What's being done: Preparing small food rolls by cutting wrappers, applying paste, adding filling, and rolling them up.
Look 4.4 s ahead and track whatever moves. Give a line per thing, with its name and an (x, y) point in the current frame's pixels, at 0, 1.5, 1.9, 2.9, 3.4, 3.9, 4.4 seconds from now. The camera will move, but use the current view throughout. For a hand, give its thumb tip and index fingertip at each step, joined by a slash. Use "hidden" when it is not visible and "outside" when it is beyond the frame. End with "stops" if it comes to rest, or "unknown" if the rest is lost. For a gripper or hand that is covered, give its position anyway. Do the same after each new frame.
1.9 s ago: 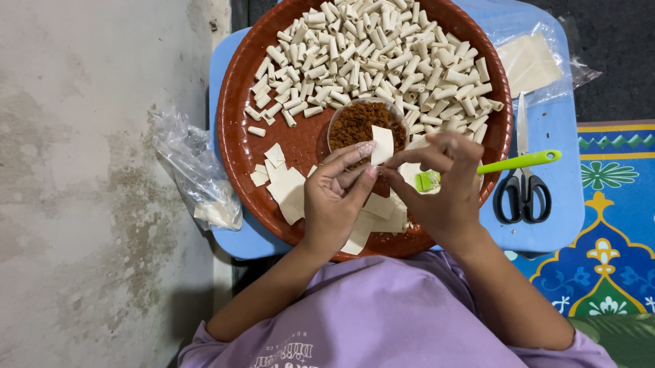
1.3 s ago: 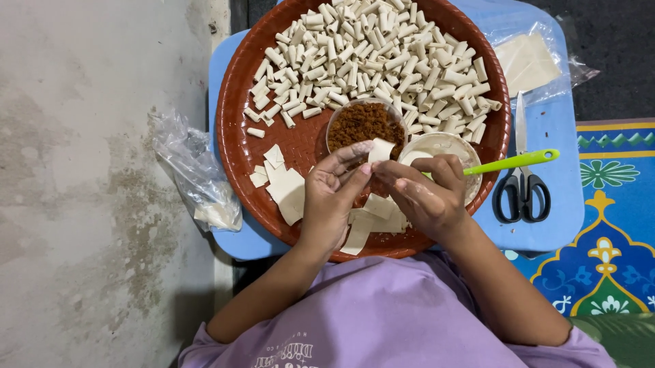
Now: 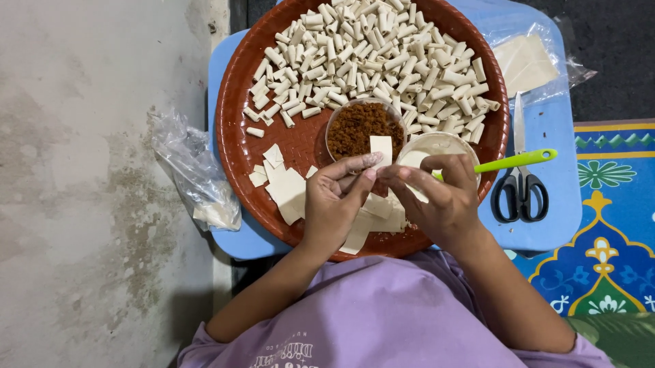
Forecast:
small cream pastry wrapper: (381, 152) (389, 178) (393, 178) (392, 165) (398, 167) (402, 171) (407, 178)
green silicone pastry brush: (486, 167) (486, 167) (486, 167) (467, 178) (509, 184) (536, 181) (504, 173)
left hand: (373, 177)/(375, 162) (381, 186)/(330, 123) (384, 187)/(342, 120) (381, 173)/(357, 129) (385, 176)/(368, 140) (390, 177)/(376, 143) (396, 183)/(389, 149)
right hand: (393, 171)/(404, 168) (388, 190)/(405, 147) (386, 185)/(411, 145) (460, 182)/(467, 177) (509, 185)/(539, 184) (575, 175)/(581, 186) (541, 159)/(541, 167)

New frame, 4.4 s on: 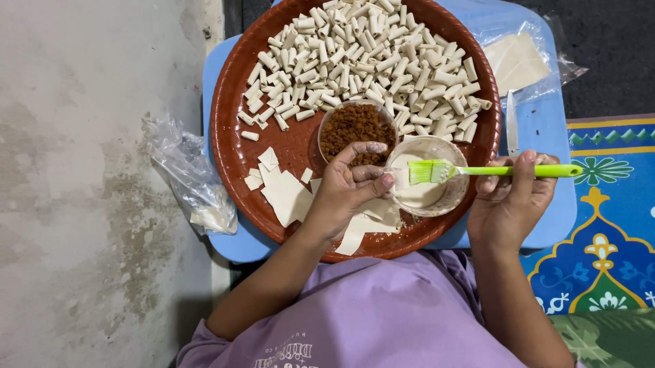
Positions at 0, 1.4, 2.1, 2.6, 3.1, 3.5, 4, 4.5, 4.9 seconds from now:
green silicone pastry brush: (493, 171) (521, 178) (482, 166) stops
left hand: (388, 183)/(382, 149) (400, 186)/(389, 152) (396, 183)/(383, 155) (398, 179)/(377, 160) (403, 188)/(374, 150) (397, 179)/(373, 151) (394, 176)/(373, 147) (395, 177)/(366, 146) (393, 176)/(355, 139)
right hand: (531, 155)/(532, 163) (545, 164)/(559, 171) (500, 147)/(614, 147) (408, 185)/(445, 188) (413, 181)/(422, 174) (406, 182)/(437, 174) (411, 178)/(437, 177) (404, 180)/(448, 174) (409, 179)/(413, 166)

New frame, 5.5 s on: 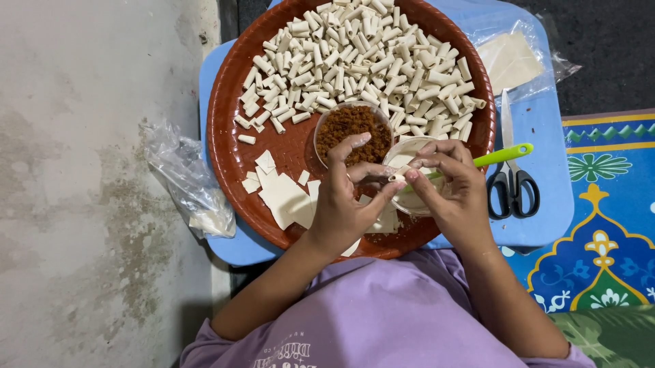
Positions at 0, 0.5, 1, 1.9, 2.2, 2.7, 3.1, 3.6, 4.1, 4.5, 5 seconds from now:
small cream pastry wrapper: (397, 177) (396, 169) (394, 172) (395, 176) (396, 176) (399, 173) (402, 165) (410, 166) (412, 158) (407, 151) (402, 152)
left hand: (397, 185)/(360, 137) (395, 177)/(387, 161) (395, 180)/(391, 162) (393, 185)/(395, 172) (395, 187)/(395, 174) (397, 189)/(388, 163) (396, 179)/(391, 162) (401, 170)/(401, 163) (405, 162)/(403, 157) (399, 148)/(376, 122) (402, 152)/(360, 117)
right hand: (407, 173)/(411, 170) (408, 170)/(409, 168) (406, 172)/(406, 171) (409, 171)/(411, 175) (409, 171)/(410, 176) (408, 173)/(406, 168) (405, 175)/(414, 146) (407, 176)/(413, 151) (411, 172)/(420, 158) (412, 163)/(412, 145) (407, 172)/(402, 136)

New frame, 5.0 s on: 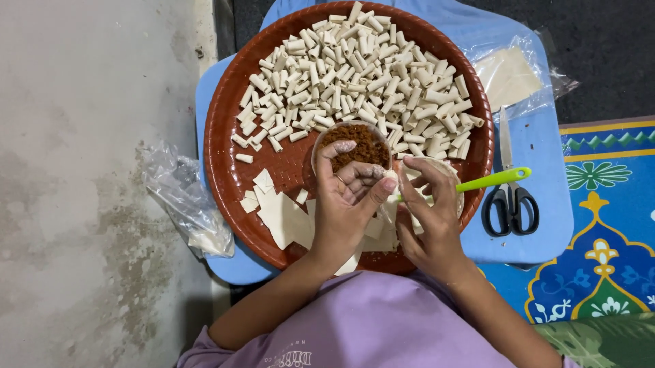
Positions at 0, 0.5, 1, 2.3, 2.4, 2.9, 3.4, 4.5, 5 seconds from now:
small cream pastry wrapper: (392, 180) (367, 171) hidden hidden hidden hidden hidden hidden hidden
small cream pastry wrapper: hidden hidden hidden (353, 195) (350, 190) (347, 172) (317, 164) (316, 178) (319, 175)
left hand: (391, 182)/(350, 144) (361, 167)/(338, 145) (314, 143)/(279, 108) (357, 226)/(347, 178) (353, 223)/(344, 172) (348, 222)/(338, 163) (320, 207)/(305, 155) (314, 212)/(298, 168) (318, 207)/(311, 164)
right hand: (399, 199)/(391, 165) (403, 208)/(377, 199) (428, 199)/(415, 184) (393, 200)/(370, 191) (387, 203)/(367, 178) (378, 203)/(348, 173) (375, 184)/(372, 180) (375, 143)/(375, 140) (373, 147)/(376, 141)

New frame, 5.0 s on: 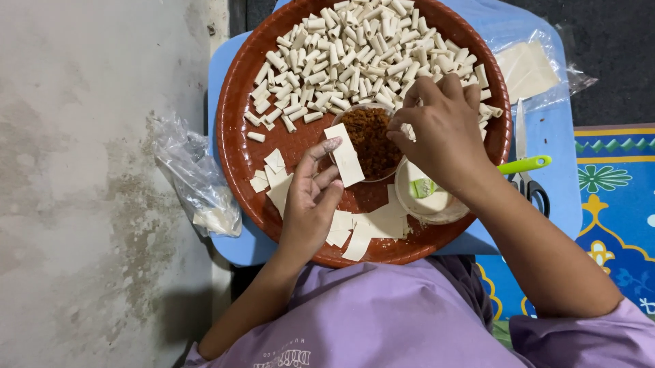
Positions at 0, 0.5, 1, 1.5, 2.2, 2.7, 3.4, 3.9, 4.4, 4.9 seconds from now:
small cream pastry wrapper: (344, 154) (321, 140) (317, 144) (325, 145) (325, 145) (326, 147) (355, 148) (358, 150) (363, 151) (364, 152)
left hand: (340, 187)/(336, 143) (329, 176)/(310, 129) (323, 177)/(309, 131) (332, 178)/(315, 131) (329, 180)/(314, 132) (329, 181)/(315, 133) (351, 176)/(338, 131) (348, 174)/(342, 133) (357, 180)/(347, 140) (369, 177)/(353, 142)
right hand: (395, 133)/(398, 127) (383, 154)/(383, 158) (376, 157)/(378, 153) (381, 141)/(381, 135) (375, 145)/(379, 137) (374, 144)/(378, 139) (373, 169)/(376, 162) (382, 169)/(383, 170) (385, 170)/(384, 168) (380, 173)/(387, 167)

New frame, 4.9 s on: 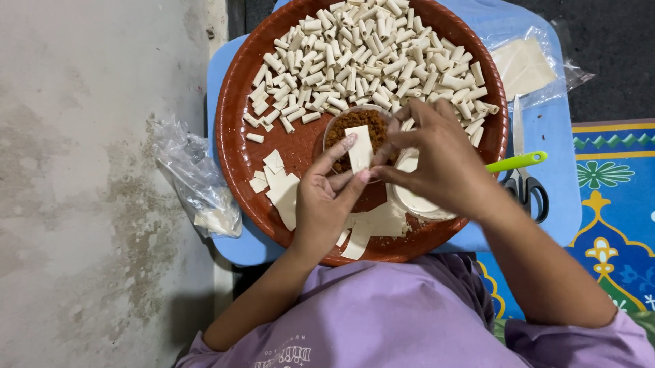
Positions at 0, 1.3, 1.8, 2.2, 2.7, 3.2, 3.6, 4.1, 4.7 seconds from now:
left hand: (365, 174)/(349, 140) (348, 183)/(340, 145) (354, 183)/(345, 143) (358, 185)/(348, 145) (358, 185)/(347, 141) (362, 183)/(349, 143) (369, 184)/(356, 145) (368, 185)/(363, 144) (357, 180)/(366, 141)
right hand: (376, 170)/(382, 164) (371, 176)/(354, 162) (375, 179)/(369, 171) (375, 185)/(366, 173) (376, 187)/(374, 175) (374, 185)/(373, 174) (378, 181)/(379, 178) (390, 187)/(386, 177) (411, 162)/(389, 151)

